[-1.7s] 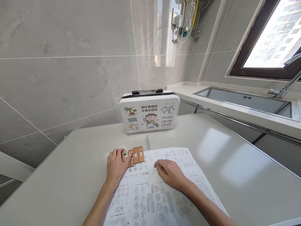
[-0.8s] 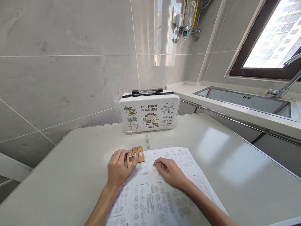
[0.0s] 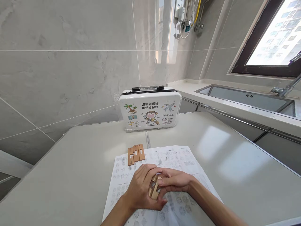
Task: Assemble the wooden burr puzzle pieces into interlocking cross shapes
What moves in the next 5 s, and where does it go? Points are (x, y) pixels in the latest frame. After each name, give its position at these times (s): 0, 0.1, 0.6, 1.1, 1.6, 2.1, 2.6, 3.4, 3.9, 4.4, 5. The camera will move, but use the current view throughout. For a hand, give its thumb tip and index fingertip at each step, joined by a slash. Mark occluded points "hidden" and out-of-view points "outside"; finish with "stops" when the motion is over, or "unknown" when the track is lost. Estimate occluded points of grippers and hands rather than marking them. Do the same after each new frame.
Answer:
light notched wooden block: (155, 180) (155, 180) (154, 169) (155, 163) (153, 156) (145, 160) (145, 158) (146, 159) (146, 169) (150, 173) (145, 163)
light notched wooden block: (152, 188) (152, 188) (156, 174) (156, 167) (156, 163) (156, 160) (157, 158) (157, 161) (158, 158) (155, 160) (158, 156)
light notched wooden block: (156, 191) (156, 192) (158, 179) (160, 171) (162, 168) (166, 167) (165, 166) (167, 167) (164, 165) (160, 168) (176, 171)
left hand: (168, 199)/(163, 172) (169, 202)/(162, 170) (152, 170)/(153, 159) (151, 161)/(153, 158) (152, 159)/(155, 162) (144, 159)/(150, 162) (148, 162)/(151, 159) (148, 160)/(152, 158) (159, 170)/(153, 169) (160, 175)/(158, 171) (148, 159)/(143, 170)
right hand: (159, 185)/(149, 181) (158, 185)/(150, 181) (158, 167)/(150, 169) (160, 159)/(152, 163) (159, 156)/(153, 159) (160, 156)/(155, 160) (161, 153)/(158, 163) (161, 154)/(160, 162) (163, 152)/(158, 159) (160, 156)/(157, 163) (163, 156)/(161, 154)

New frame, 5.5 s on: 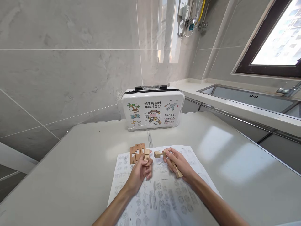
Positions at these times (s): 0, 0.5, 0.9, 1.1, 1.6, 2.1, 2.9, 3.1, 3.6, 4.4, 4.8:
light notched wooden block: (147, 156) (155, 158) (157, 166) (157, 166) (156, 175) (157, 166) (152, 160) (154, 161) (152, 162) (151, 160) (150, 160)
light notched wooden block: (159, 154) (155, 163) (156, 163) (155, 166) (157, 167) (155, 165) (151, 160) (153, 161) (152, 158) (150, 156) (149, 156)
light notched wooden block: (177, 170) (176, 176) (177, 176) (178, 177) (177, 181) (176, 180) (180, 173) (175, 176) (175, 174) (165, 156) (168, 158)
left hand: (149, 160)/(150, 157) (161, 168)/(160, 155) (164, 174)/(157, 155) (159, 168)/(159, 161) (156, 163)/(159, 163) (162, 173)/(158, 161) (159, 165)/(153, 156) (160, 169)/(154, 157) (151, 157)/(154, 156) (150, 156)/(152, 155) (149, 155)/(149, 153)
right hand: (166, 150)/(165, 157) (160, 160)/(165, 163) (162, 157)/(165, 166) (161, 158)/(166, 168) (159, 162)/(160, 169) (160, 159)/(160, 167) (164, 154)/(164, 157) (158, 164)/(157, 161) (162, 154)/(161, 159) (168, 152)/(165, 149) (168, 149)/(165, 150)

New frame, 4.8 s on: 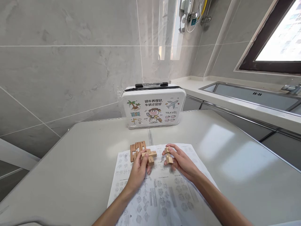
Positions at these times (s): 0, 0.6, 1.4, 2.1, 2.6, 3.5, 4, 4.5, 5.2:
light notched wooden block: (150, 158) (151, 158) (160, 168) (157, 164) (159, 161) (181, 142) (183, 141) stops
light notched wooden block: (150, 154) (150, 155) (157, 165) (153, 164) (155, 159) (183, 142) (186, 141) stops
light notched wooden block: (168, 156) (161, 161) (162, 168) (159, 163) (160, 159) (180, 144) (183, 144) stops
left hand: (149, 153)/(150, 151) (149, 155)/(149, 150) (167, 181)/(163, 158) (164, 174)/(158, 155) (161, 169)/(155, 150) (159, 164)/(159, 161) (158, 164)/(160, 162) (147, 157)/(144, 150) (148, 158)/(144, 146)
right hand: (168, 147)/(165, 149) (163, 159)/(163, 170) (161, 165)/(162, 175) (161, 157)/(165, 168) (163, 153)/(165, 167) (181, 140)/(180, 146) (185, 140)/(183, 145) (178, 142)/(179, 148) (167, 148)/(171, 155)

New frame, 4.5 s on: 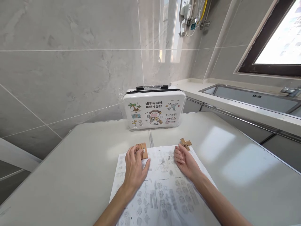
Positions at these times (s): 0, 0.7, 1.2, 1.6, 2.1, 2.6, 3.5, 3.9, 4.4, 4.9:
flat wooden plank with notched slot: (134, 152) (134, 152) (139, 153) (149, 157) (148, 157) (148, 157) (154, 162) (155, 162) (157, 163) (158, 164)
flat wooden plank with notched slot: (139, 150) (139, 150) (144, 152) (153, 157) (155, 156) (155, 156) (155, 156) (155, 156) hidden hidden
flat wooden plank with oval slot: (145, 151) (145, 151) (150, 153) (158, 159) (160, 160) (162, 159) (164, 154) (164, 155) (160, 161) (158, 163)
left hand: (148, 159)/(145, 151) (149, 160)/(145, 147) (153, 165)/(151, 150) (160, 172)/(159, 154) (147, 158)/(144, 159) (148, 158)/(146, 161) (153, 159)/(156, 167) (153, 159)/(152, 169) (155, 161)/(150, 170) (156, 162)/(151, 170)
right hand: (178, 143)/(180, 149) (168, 149)/(172, 156) (166, 150)/(169, 157) (165, 151)/(167, 157) (159, 167)/(161, 152) (161, 166)/(163, 152) (170, 161)/(165, 146) (168, 166)/(163, 147) (165, 175)/(159, 152) (163, 177)/(158, 154)

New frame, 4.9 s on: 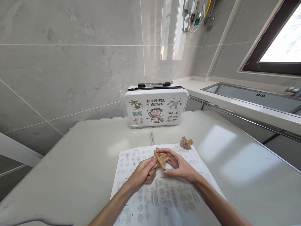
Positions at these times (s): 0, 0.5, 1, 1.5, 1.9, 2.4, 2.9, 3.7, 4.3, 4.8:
flat wooden plank with notched slot: (159, 162) (160, 162) (154, 156) (147, 149) (147, 150) (152, 152) (152, 153) (153, 155) (160, 156) (159, 158)
flat wooden plank with notched slot: hidden hidden hidden (156, 157) (161, 156) (165, 153) (165, 153) (163, 154) (163, 155) (163, 157)
flat wooden plank with oval slot: (159, 160) (160, 160) (155, 154) (146, 147) (147, 147) (151, 150) (152, 151) (153, 153) (158, 153) (158, 156)
left hand: (157, 159)/(152, 168) (157, 159)/(152, 168) (151, 154)/(150, 164) (146, 150)/(150, 153) (148, 150)/(151, 151) (154, 154)/(157, 154) (155, 155)/(158, 156) (156, 156)/(157, 163) (162, 164)/(160, 174) (162, 167)/(162, 176)
right hand: (164, 175)/(159, 152) (164, 176)/(159, 152) (162, 168)/(160, 148) (157, 172)/(154, 157) (160, 162)/(162, 155) (169, 155)/(166, 150) (165, 160)/(166, 147) (165, 158)/(165, 150) (166, 156)/(164, 150) (165, 163)/(164, 152)

